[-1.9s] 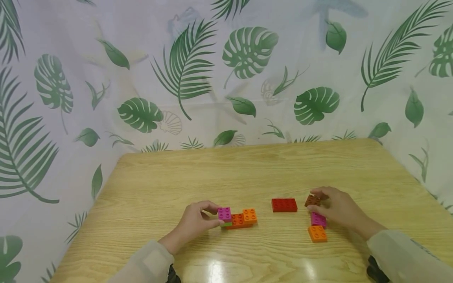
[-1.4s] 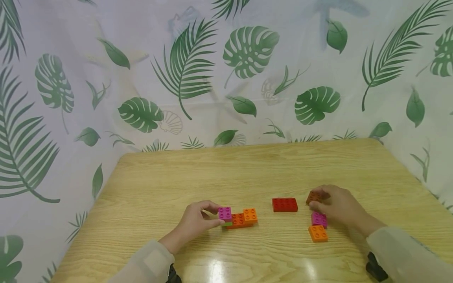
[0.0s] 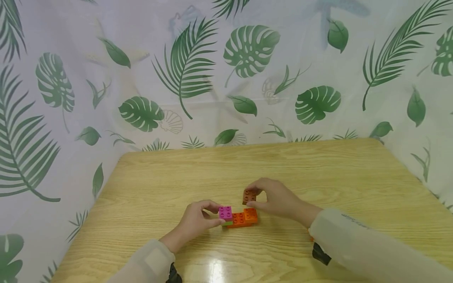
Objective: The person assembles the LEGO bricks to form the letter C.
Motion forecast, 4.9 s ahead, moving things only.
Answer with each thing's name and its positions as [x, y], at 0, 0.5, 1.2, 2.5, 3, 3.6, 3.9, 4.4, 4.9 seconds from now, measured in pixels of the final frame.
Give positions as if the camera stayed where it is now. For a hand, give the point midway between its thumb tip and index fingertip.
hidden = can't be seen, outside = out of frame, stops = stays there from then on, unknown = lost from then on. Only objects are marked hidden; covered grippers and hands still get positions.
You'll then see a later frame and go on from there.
brown square brick: [249, 197] [231, 203] [224, 210] stops
right hand: [252, 194] [235, 199] [229, 206] [231, 204] [234, 203] [261, 202] [280, 201] [308, 201] [322, 207]

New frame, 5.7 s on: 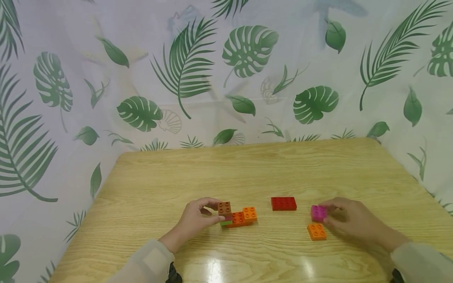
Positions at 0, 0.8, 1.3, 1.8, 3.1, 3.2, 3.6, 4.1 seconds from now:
magenta square brick: [319, 213] [278, 197] [251, 195] [230, 202] [224, 204] stops
right hand: [319, 207] [283, 193] [259, 192] [239, 196] [233, 201] stops

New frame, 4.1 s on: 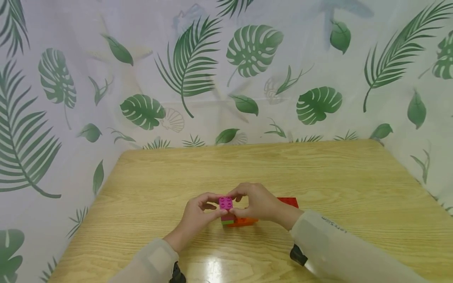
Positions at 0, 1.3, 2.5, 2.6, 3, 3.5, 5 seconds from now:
red rectangular brick: [289, 202] [289, 202] [281, 197] [278, 193] [261, 185] [244, 192] [239, 199]
right hand: [235, 200] [280, 192] [280, 193] [277, 190] [261, 183] [245, 189] [241, 196]

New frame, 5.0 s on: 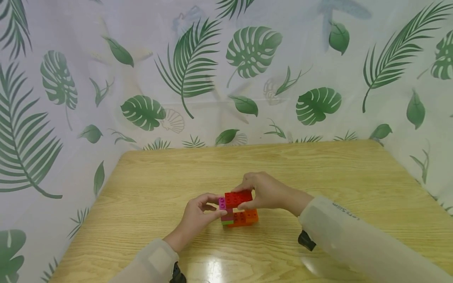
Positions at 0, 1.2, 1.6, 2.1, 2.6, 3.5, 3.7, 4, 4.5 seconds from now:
orange square brick: [317, 233] [317, 233] [317, 233] [317, 233] [317, 233] [317, 233] [317, 233] [318, 232] [309, 225]
right hand: [241, 196] [242, 197] [242, 196] [259, 196] [286, 197] [319, 222] [320, 225] [320, 226] [310, 220]

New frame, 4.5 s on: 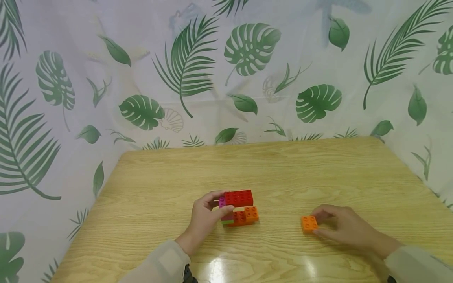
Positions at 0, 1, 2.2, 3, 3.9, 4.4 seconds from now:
orange square brick: [309, 224] [259, 209] [255, 202] stops
orange, green and magenta brick assembly: [239, 218] [239, 218] [239, 218] [239, 218] [239, 219] [242, 230]
left hand: [238, 194] [237, 194] [238, 194] [239, 194] [232, 204] [233, 205]
right hand: [310, 218] [266, 204] [260, 197] stops

